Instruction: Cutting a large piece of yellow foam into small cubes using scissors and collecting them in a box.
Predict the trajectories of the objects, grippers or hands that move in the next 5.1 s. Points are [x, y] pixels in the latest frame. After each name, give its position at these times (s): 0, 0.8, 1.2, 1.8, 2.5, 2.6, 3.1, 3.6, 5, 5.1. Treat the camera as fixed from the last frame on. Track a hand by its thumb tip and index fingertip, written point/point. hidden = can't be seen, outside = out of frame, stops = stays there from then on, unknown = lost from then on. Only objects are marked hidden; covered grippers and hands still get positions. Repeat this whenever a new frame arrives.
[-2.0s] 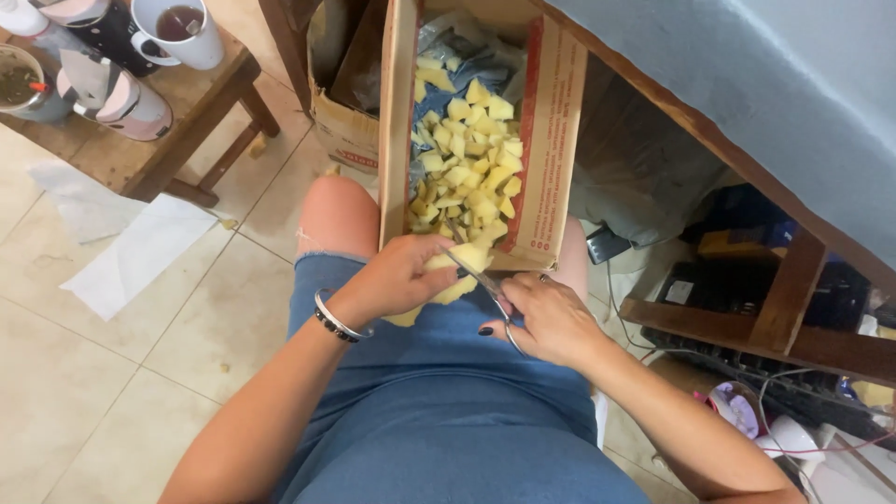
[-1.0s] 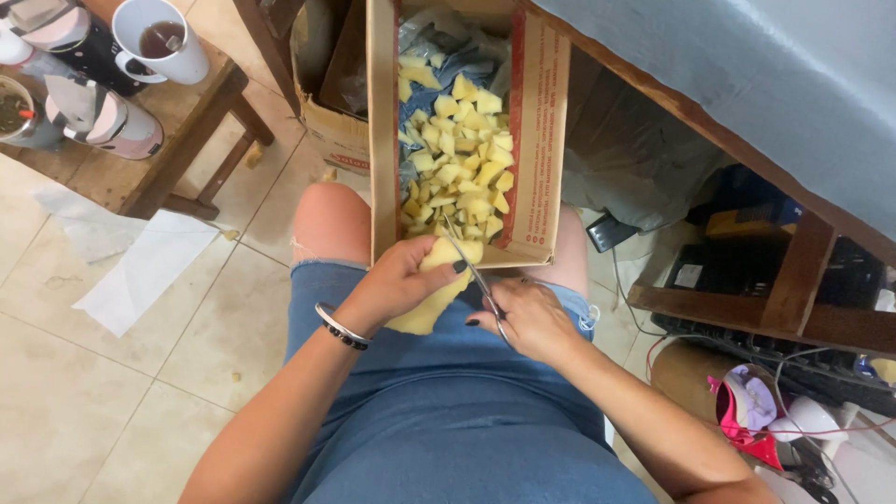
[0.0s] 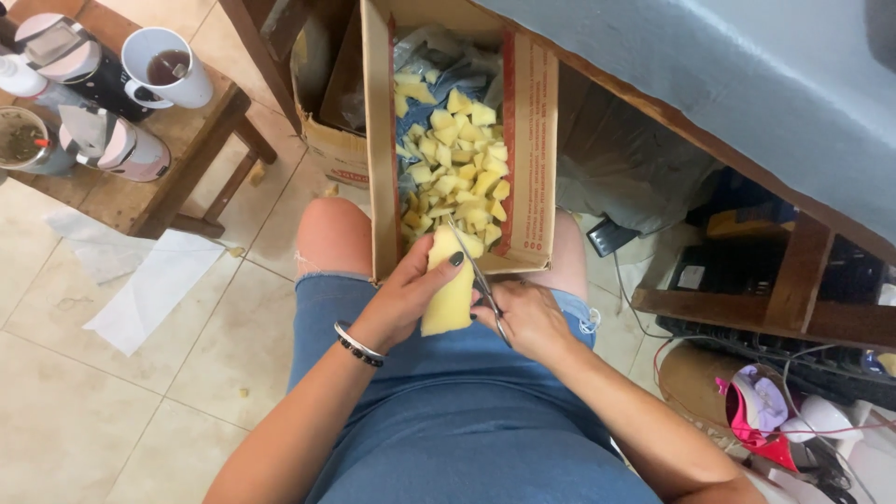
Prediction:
metal scissors: [480, 280] [493, 278] [491, 297] [499, 304] [497, 285] [495, 289] [474, 280] [492, 295] [478, 283] [478, 279]
small yellow foam strip: [449, 283] [441, 283] [446, 286] [430, 283] [433, 273] [433, 276] [442, 276] [441, 275] [445, 268] [443, 267]
left hand: [463, 265]/[465, 245] [445, 266]/[451, 245] [455, 281]/[461, 265] [449, 286]/[450, 266] [452, 280]/[452, 254] [452, 279]/[451, 260] [459, 269]/[459, 257] [449, 273]/[453, 247] [452, 269]/[449, 243] [449, 271]/[449, 240]
right hand: [467, 311]/[490, 312] [482, 314]/[501, 317] [482, 345]/[509, 318] [490, 347]/[513, 319] [490, 327]/[508, 313] [489, 337]/[502, 315] [466, 316]/[486, 316] [482, 335]/[500, 314] [466, 313]/[486, 318] [467, 310]/[485, 318]

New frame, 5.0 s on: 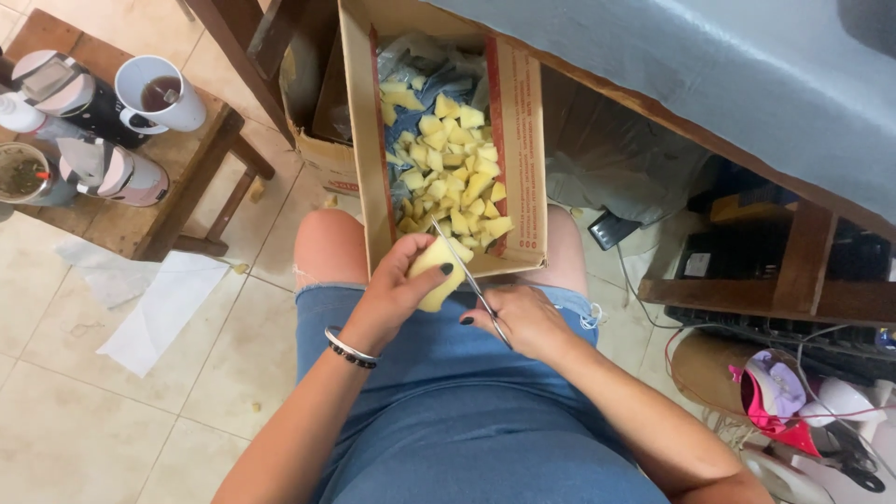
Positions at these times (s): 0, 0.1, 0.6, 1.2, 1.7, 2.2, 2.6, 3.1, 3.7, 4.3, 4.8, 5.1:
metal scissors: [473, 284] [473, 280] [479, 308] [483, 293] [470, 289] [484, 289] [465, 284] [482, 305] [482, 288] [469, 286] [471, 288] [478, 284]
small yellow foam strip: [438, 272] [435, 270] [440, 290] [424, 263] [432, 272] [424, 257] [436, 263] [433, 267] [433, 263] [437, 268] [437, 267] [416, 267]
left hand: [444, 272]/[441, 246] [441, 274]/[440, 243] [443, 288]/[442, 263] [429, 271]/[422, 229] [438, 272]/[435, 255] [423, 257]/[411, 233] [440, 265]/[428, 241] [437, 276]/[433, 247] [432, 271]/[427, 239] [434, 274]/[424, 249] [436, 270]/[419, 250] [430, 264]/[423, 240]
right hand: [462, 314]/[483, 318] [463, 311]/[483, 318] [468, 348]/[492, 322] [474, 329]/[496, 322] [462, 319]/[495, 315] [477, 327]/[490, 327] [455, 317]/[473, 325] [471, 340]/[496, 326] [472, 323]/[491, 316] [465, 319]/[488, 323] [462, 321]/[486, 321] [469, 317]/[489, 320]

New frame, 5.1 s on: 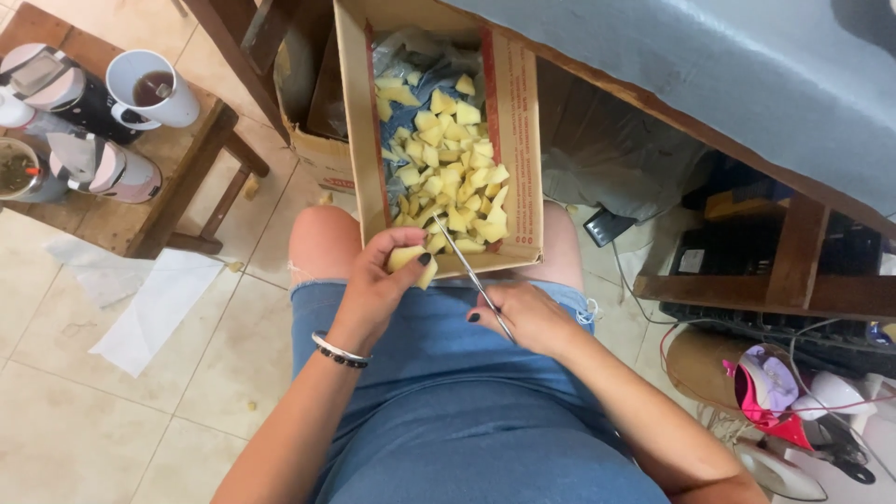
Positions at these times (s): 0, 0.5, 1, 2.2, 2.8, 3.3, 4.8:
metal scissors: [475, 280] [461, 295] [467, 283] [457, 290] [516, 285] [502, 290] [508, 285]
small yellow foam strip: [413, 263] [431, 254] [420, 248] [440, 254] hidden hidden hidden
left hand: [426, 261]/[420, 236] [428, 243]/[409, 243] [419, 243]/[406, 217] [435, 265]/[427, 256] [416, 151]/[416, 120] outside [476, 26]/outside
right hand: [466, 313]/[486, 316] [451, 331]/[465, 322] [463, 321]/[483, 329] [455, 330]/[472, 333] [517, 313]/[507, 337] [497, 324]/[491, 333] [500, 317]/[496, 330]

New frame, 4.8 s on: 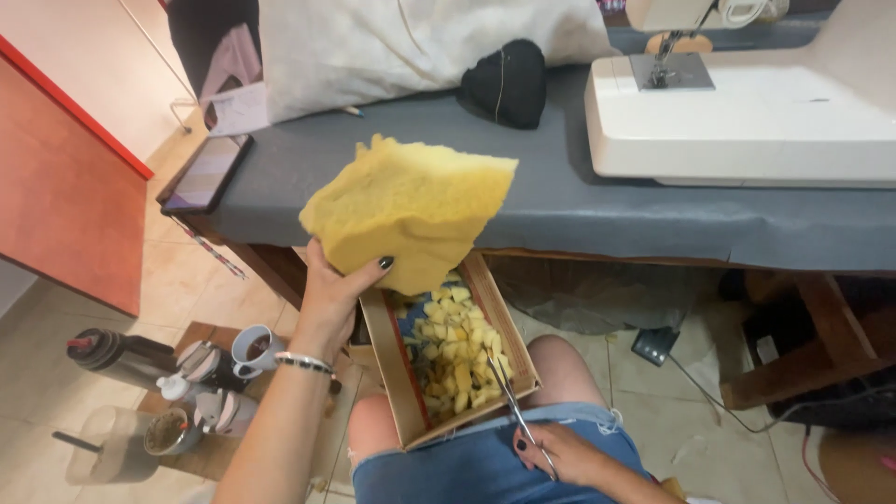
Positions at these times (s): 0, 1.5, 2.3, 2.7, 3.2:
large yellow foam sheet: [406, 210] [376, 441] [383, 404] [417, 406] [410, 409]
left hand: [384, 260]/[341, 224] [365, 488]/[345, 441] [359, 438]/[342, 370] [372, 422]/[387, 366] [387, 424]/[387, 380]
right hand: [514, 440]/[522, 458] [509, 440]/[526, 439] [530, 477]/[541, 430] [511, 480]/[523, 422] [510, 459]/[540, 438]

